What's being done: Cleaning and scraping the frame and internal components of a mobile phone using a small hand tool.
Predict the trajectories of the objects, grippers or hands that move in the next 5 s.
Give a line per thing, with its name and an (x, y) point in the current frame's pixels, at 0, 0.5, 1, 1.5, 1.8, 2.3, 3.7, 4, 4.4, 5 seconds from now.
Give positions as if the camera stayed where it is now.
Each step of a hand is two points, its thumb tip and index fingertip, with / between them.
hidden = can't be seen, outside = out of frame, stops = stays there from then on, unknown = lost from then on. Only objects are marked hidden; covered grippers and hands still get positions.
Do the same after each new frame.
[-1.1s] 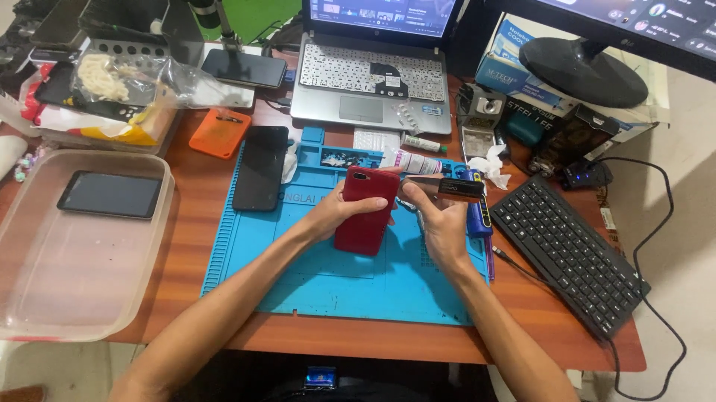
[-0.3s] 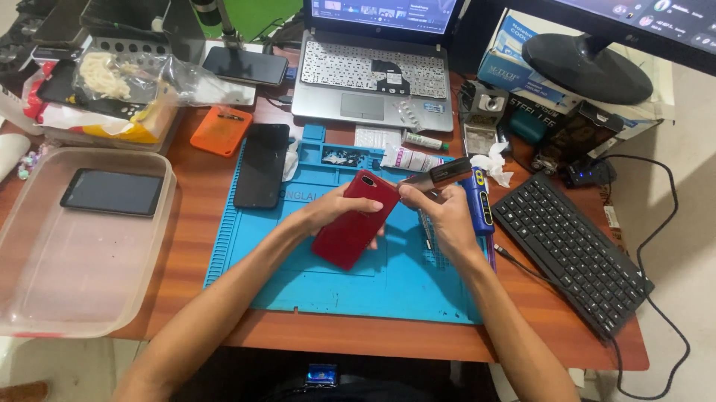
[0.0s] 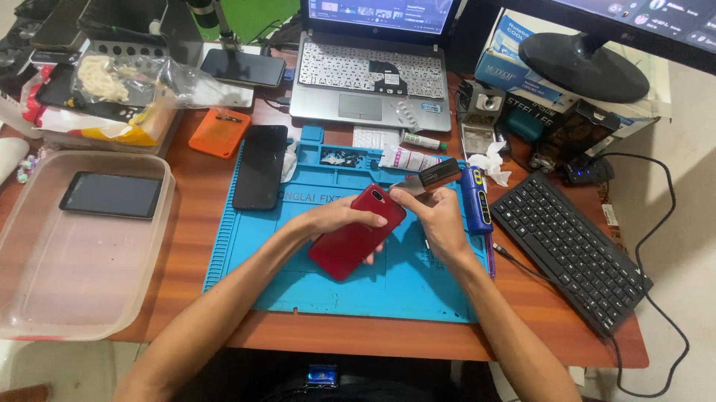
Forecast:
red smartphone: (357, 232) (352, 244) (351, 243) (355, 225) (356, 224) (355, 223) (355, 219) (348, 210) (351, 211) (354, 216)
metal pry blade with dark handle: (428, 179) (421, 181) (416, 176) (432, 176) (432, 176) (432, 177) (435, 180) (404, 188) (402, 200) (402, 200)
left hand: (386, 226)/(392, 218) (390, 247)/(391, 243) (386, 244)/(386, 244) (377, 192)/(393, 198) (354, 161)/(398, 184) (360, 164)/(397, 188) (357, 163)/(392, 186) (347, 152)/(381, 171) (355, 153)/(389, 173) (365, 162)/(394, 183)
right hand: (388, 191)/(387, 185) (383, 196)/(383, 191) (378, 194)/(376, 197) (396, 188)/(392, 187) (396, 188)/(393, 185) (393, 192)/(390, 192) (403, 183)/(399, 189) (384, 203)/(399, 216) (379, 201)/(393, 169) (383, 198)/(397, 186)

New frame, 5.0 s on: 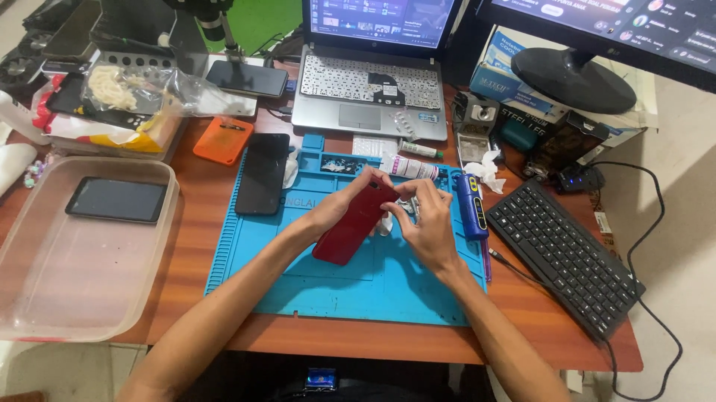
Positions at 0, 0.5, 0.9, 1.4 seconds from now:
left hand: (365, 169)/(393, 190) (365, 165)/(393, 189) (366, 166)/(393, 189) (356, 160)/(380, 180)

